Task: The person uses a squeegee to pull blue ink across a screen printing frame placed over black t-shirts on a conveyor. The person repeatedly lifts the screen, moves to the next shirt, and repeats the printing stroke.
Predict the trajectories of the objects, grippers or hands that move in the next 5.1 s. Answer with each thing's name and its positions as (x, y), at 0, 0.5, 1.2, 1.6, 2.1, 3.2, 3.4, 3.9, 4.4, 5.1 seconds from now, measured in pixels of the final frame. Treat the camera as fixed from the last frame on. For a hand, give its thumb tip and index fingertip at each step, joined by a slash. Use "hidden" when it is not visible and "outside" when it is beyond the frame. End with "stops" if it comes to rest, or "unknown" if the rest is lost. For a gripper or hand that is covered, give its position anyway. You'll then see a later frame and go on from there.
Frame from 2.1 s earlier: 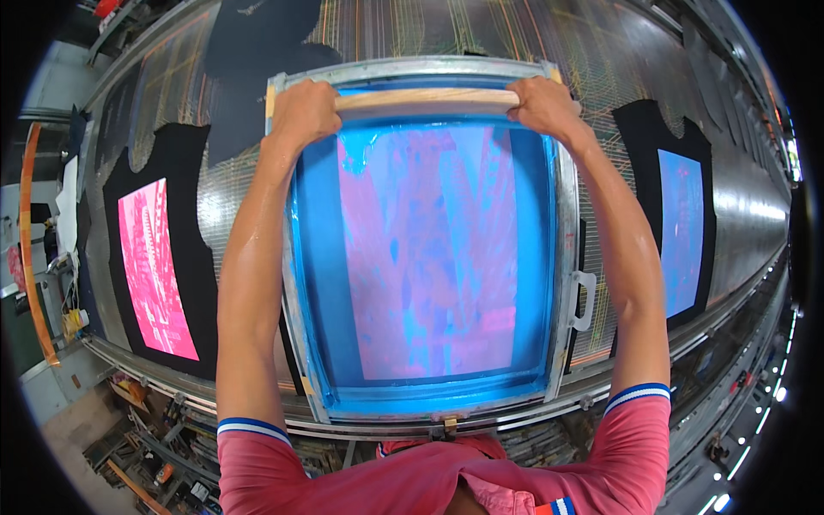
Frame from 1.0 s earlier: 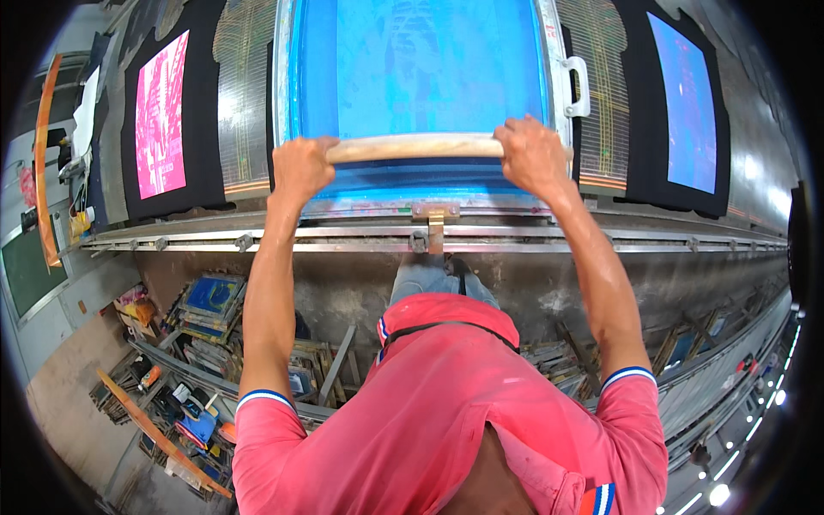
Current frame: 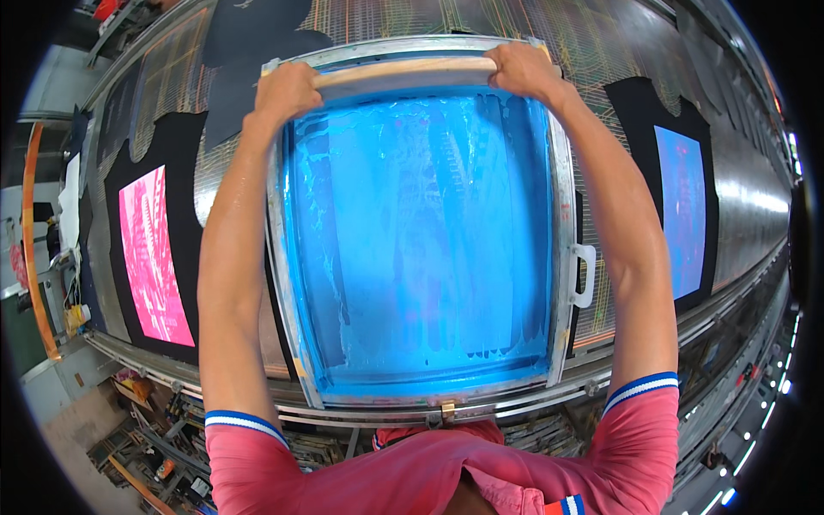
wooden squeegee: (406, 70) (409, 134) (427, 371) (429, 358) (432, 364) (212, 351) (206, 346) (198, 342) (190, 338) (186, 331)
metal printing frame with blue screen: (418, 225) (418, 225) (418, 225) (418, 225) (422, 221) (186, 232) (186, 233) (181, 237) stops
left hand: (308, 98)/(317, 87) (307, 151)/(319, 138) (338, 376)/(350, 361) (361, 380)/(350, 360) (391, 373)/(394, 356) (182, 354)/(180, 346) (176, 349)/(175, 341) (167, 348)/(172, 338) (160, 347)/(165, 333) (160, 338)/(165, 328)
right hand: (500, 74)/(492, 67) (506, 132)/(501, 126) (503, 366)/(500, 365) (532, 297)/(547, 261) (574, 211)/(575, 205) (251, 249)/(266, 241) (248, 245)/(255, 238) (236, 250)/(239, 243) (224, 247)/(227, 241) (221, 251)/(229, 250)

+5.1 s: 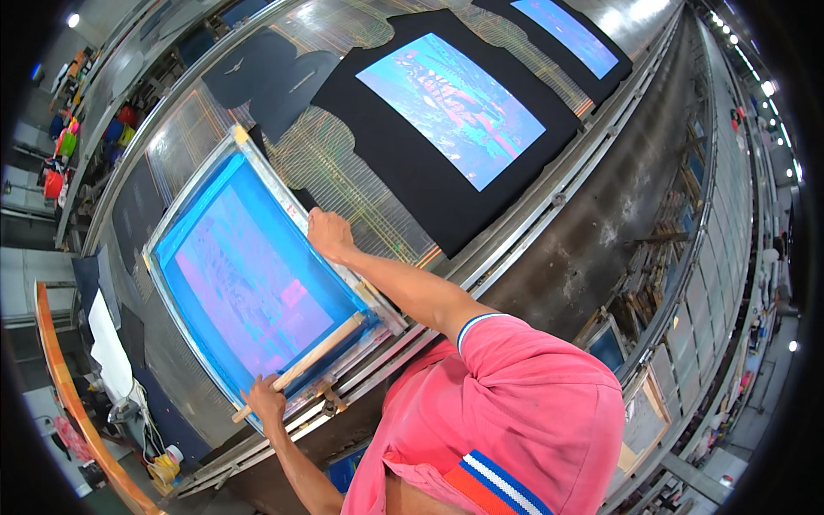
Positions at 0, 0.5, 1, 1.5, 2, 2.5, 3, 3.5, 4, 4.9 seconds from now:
wooden squeegee: (304, 363) (299, 372) (311, 347) (235, 295) (201, 221) (195, 218) (249, 305) (306, 375) (209, 243) (232, 292)
left hand: (277, 391)/(278, 377) (277, 393)/(274, 378) (283, 376)/(284, 372) (221, 312)/(224, 309) (184, 257)/(174, 263) (166, 265)/(169, 260) (213, 345)/(215, 332) (268, 407)/(268, 396) (180, 288)/(183, 280) (200, 332)/(202, 316)
right hand: (313, 219)/(318, 222) (305, 232)/(306, 230) (317, 216)/(318, 215) (266, 265)/(275, 251) (240, 177)/(240, 174) (232, 172)/(230, 172) (292, 256)/(284, 257) (356, 335)/(344, 333) (247, 194)/(244, 194) (276, 245)/(272, 244)

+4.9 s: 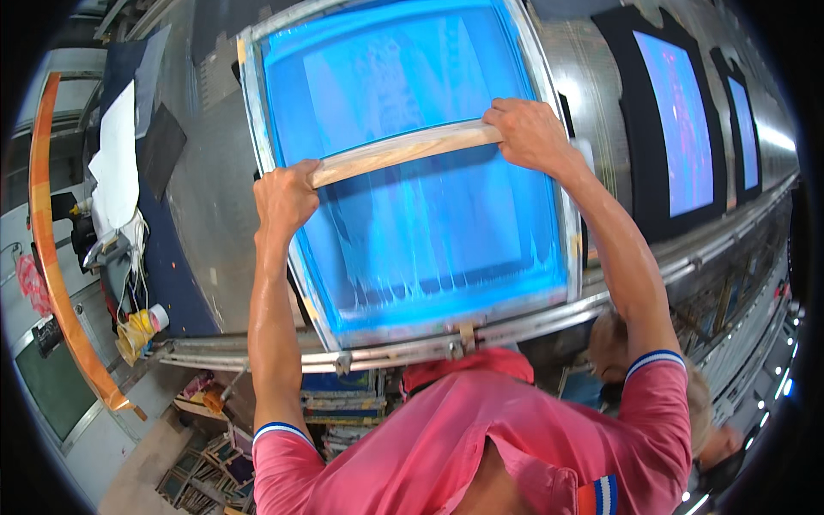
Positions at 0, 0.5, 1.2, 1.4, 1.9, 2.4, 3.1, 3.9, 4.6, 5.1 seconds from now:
wooden squeegee: (400, 149) (440, 314) (430, 289) (438, 271) (430, 277) (409, 167) (378, 36) (471, 327) (682, 246) (663, 211)
metal printing frame with blue screen: (409, 161) (409, 161) (409, 161) (414, 142) (413, 139) (419, 144) (425, 146) (430, 141) (688, 245) (681, 272)
left hand: (301, 180)/(316, 158) (356, 330)/(365, 318) (414, 302)/(421, 285) (414, 280)/(417, 269) (411, 286)/(409, 285) (372, 185)/(367, 175) (354, 46)/(363, 39) (449, 331)/(459, 316) (692, 261)/(678, 236) (672, 230)/(641, 196)
right hand: (506, 131)/(501, 126) (525, 295)/(523, 292) (535, 285)/(533, 258) (589, 163)/(587, 151) (569, 135)/(565, 126) (582, 141)/(577, 133) (588, 147)/(584, 136) (604, 121)/(600, 112) (738, 320)/(738, 313) (707, 357)/(706, 351)

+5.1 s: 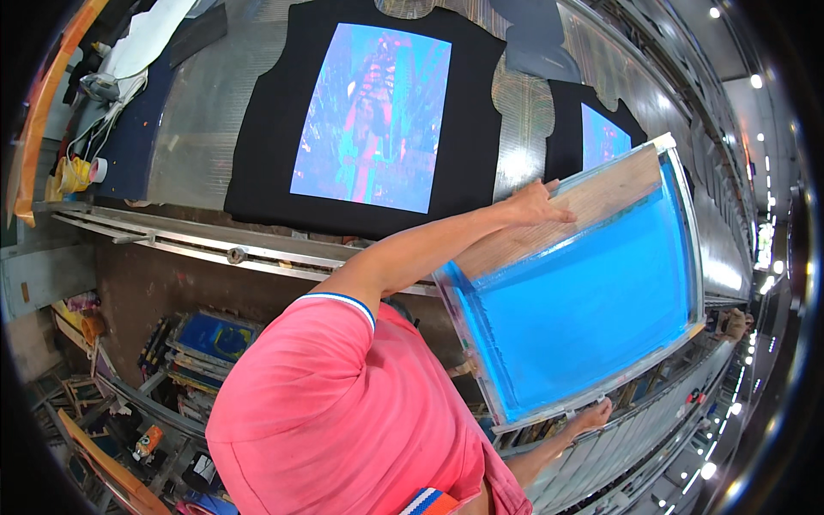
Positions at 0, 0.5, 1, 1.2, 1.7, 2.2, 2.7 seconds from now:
wooden squeegee: (566, 215) (571, 234) (571, 244) (556, 248) (378, 263) (109, 264) (78, 390)
metal printing frame with blue screen: (582, 291) (575, 308) (572, 316) (565, 319) (479, 316) (208, 177) (101, 260)
left hand: (572, 224)/(549, 207) (582, 239)/(566, 221) (576, 259)/(563, 200) (560, 264)/(548, 197) (370, 289)/(357, 199) (106, 286)/(121, 258) (73, 405)/(73, 382)
right hand: (609, 402)/(607, 399) (581, 411)/(577, 407) (584, 396)/(576, 393) (587, 393)/(579, 390) (563, 378)/(560, 373) (476, 219)/(481, 199) (144, 199)/(154, 185)

